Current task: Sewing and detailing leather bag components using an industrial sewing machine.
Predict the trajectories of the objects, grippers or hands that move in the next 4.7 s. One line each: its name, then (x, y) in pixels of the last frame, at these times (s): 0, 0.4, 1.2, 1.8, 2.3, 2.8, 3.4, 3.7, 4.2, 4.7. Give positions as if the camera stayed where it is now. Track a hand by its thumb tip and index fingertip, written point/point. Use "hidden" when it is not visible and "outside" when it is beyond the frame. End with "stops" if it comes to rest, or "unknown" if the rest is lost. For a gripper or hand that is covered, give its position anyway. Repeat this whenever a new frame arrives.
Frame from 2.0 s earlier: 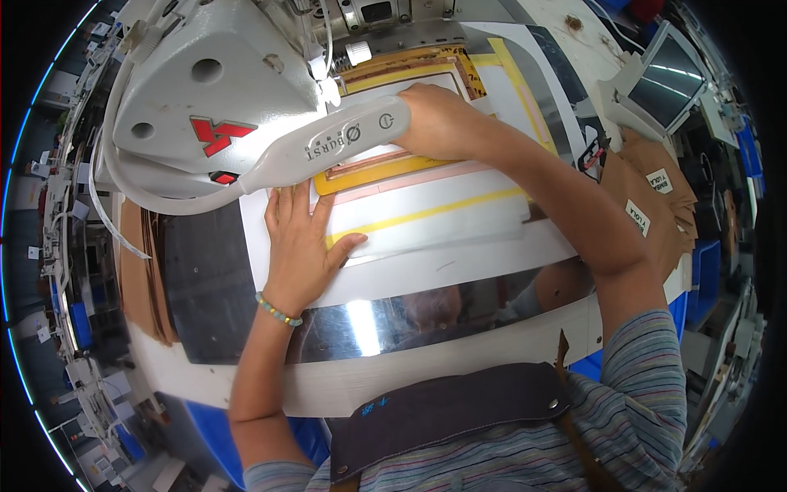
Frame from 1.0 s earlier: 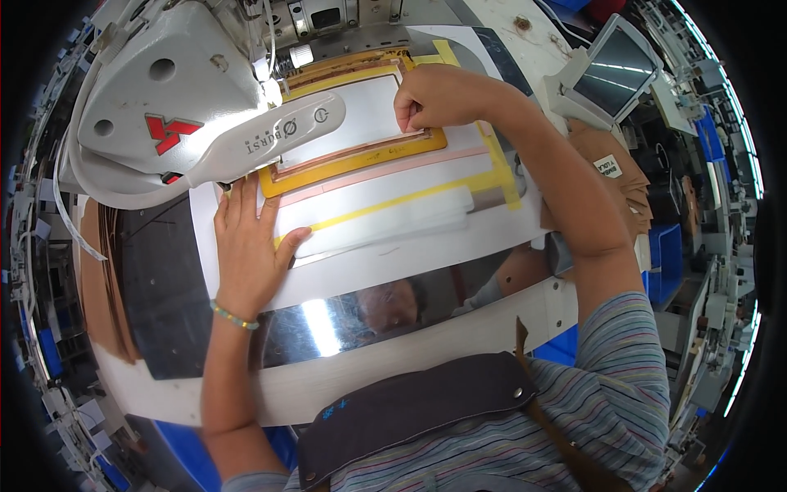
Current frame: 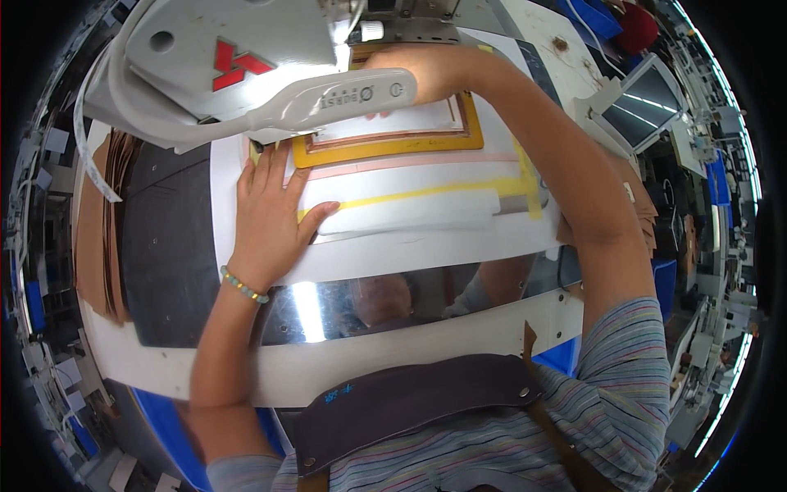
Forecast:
black and red thread snips: (563, 162) (563, 162) (563, 162) (563, 162) (563, 162) (563, 162) (563, 162) (564, 161) (576, 135) (451, 81)
left hand: (332, 203)/(304, 154) (329, 201)/(301, 150) (331, 204)/(300, 156) (324, 214)/(296, 161) (333, 211)/(300, 157) (208, 220)/(182, 173) (101, 227)/(99, 229) (107, 211)/(107, 209) (96, 209)/(96, 207) (333, 254)/(336, 195)
right hand: (374, 104)/(373, 107) (361, 114)/(351, 130) (473, 116)/(447, 97) (468, 191)/(468, 147) (436, 133)/(439, 139) (554, 127)/(543, 100) (565, 151)/(573, 143) (570, 163)/(571, 130) (573, 142)/(568, 113) (437, 99)/(435, 97)

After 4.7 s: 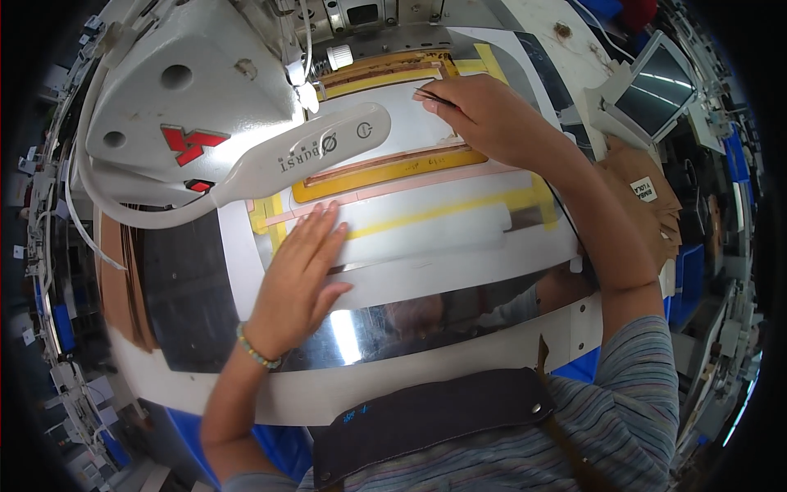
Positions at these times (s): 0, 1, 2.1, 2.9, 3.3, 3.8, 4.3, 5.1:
black and red thread snips: (437, 100) (390, 129) (475, 164) (131, 325) (109, 297) (98, 294) (102, 292) (107, 282)
left hand: (345, 282)/(341, 224) (396, 264)/(366, 187) (259, 256)/(261, 247) (140, 261)/(152, 235) (139, 248)/(147, 230) (137, 245)/(144, 235) (136, 248)/(145, 237) (140, 244)/(146, 231)
right hand: (435, 111)/(434, 108) (378, 153)/(388, 148) (491, 185)/(470, 164) (205, 252)/(184, 254) (179, 232)/(164, 239) (167, 231)/(153, 237) (165, 231)/(154, 235) (172, 224)/(139, 229)

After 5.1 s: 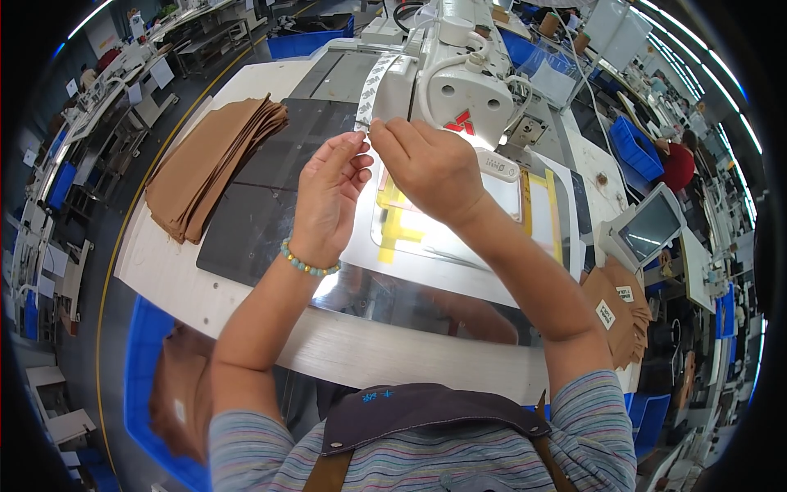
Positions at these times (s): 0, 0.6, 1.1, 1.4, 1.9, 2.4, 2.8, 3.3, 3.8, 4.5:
black and red thread snips: (368, 127) (416, 163) (465, 231) (464, 219) (464, 206) (462, 225) (464, 220) hidden hidden (502, 189)
small piece of white tape: hidden (364, 147) (356, 133) (347, 133) (422, 222) (438, 239) (441, 238) hidden hidden hidden
left hand: (351, 138)/(357, 136) (345, 150)/(353, 148) (349, 138)/(359, 136) (340, 144)/(348, 144) (421, 230)/(415, 232) (432, 245)/(428, 245) (433, 244)/(431, 241) (418, 256)/(421, 215) (444, 259)/(427, 213) (450, 255)/(431, 205)
right hand: (390, 146)/(379, 130) (413, 174)/(421, 163) (456, 231)/(457, 233) (457, 220)/(457, 224) (441, 216)/(439, 213) (452, 238)/(452, 237) (456, 235)/(457, 232) (446, 200)/(446, 194) (442, 203)/(449, 201) (499, 192)/(489, 179)

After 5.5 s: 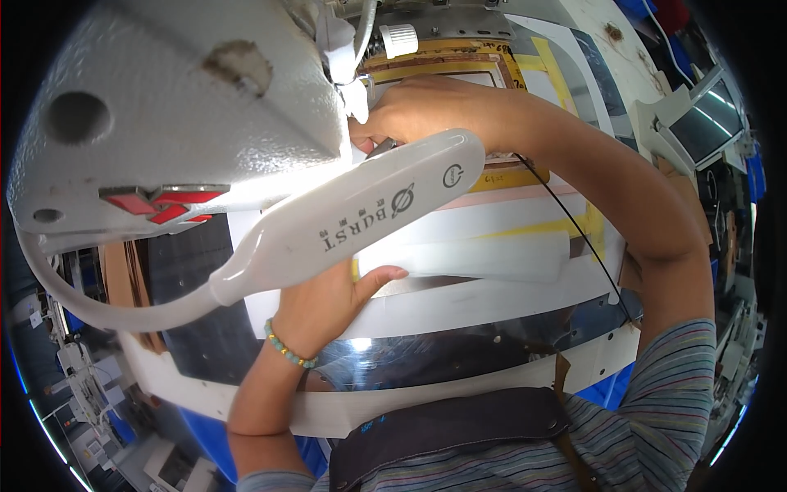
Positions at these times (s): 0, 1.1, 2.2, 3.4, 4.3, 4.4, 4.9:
black and red thread snips: (382, 148) (382, 152) (379, 153) hidden (574, 298) (574, 298) (594, 285)
left hand: (405, 277)/(356, 204) (403, 279)/(354, 200) (405, 277)/(357, 195) (407, 273)/(355, 202) (400, 265)/(348, 192) (399, 263)/(348, 184) (401, 257)/(353, 179)
right hand: (396, 168)/(364, 152) (402, 165)/(379, 154) (389, 176)/(386, 156) (378, 167)/(377, 158) (427, 93)/(430, 74) (521, 145)/(531, 126) (590, 284)/(591, 251)

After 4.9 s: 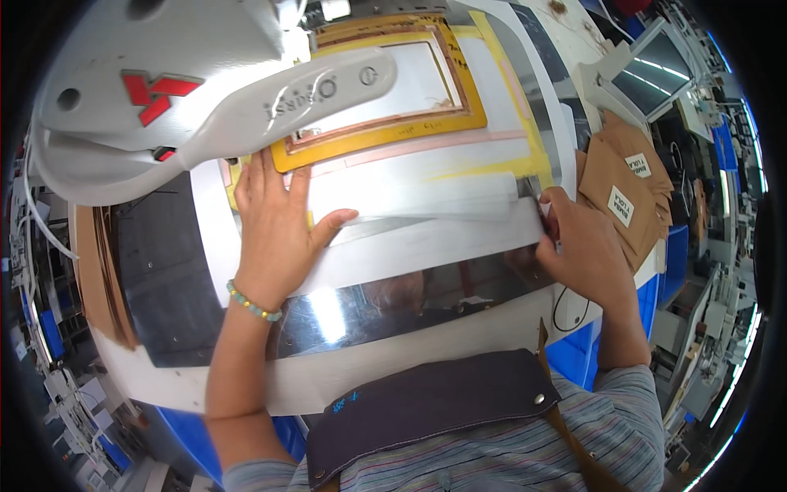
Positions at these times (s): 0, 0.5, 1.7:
right hand: (545, 225)/(541, 194) (380, 99)/(367, 92) (360, 111)/(380, 114)

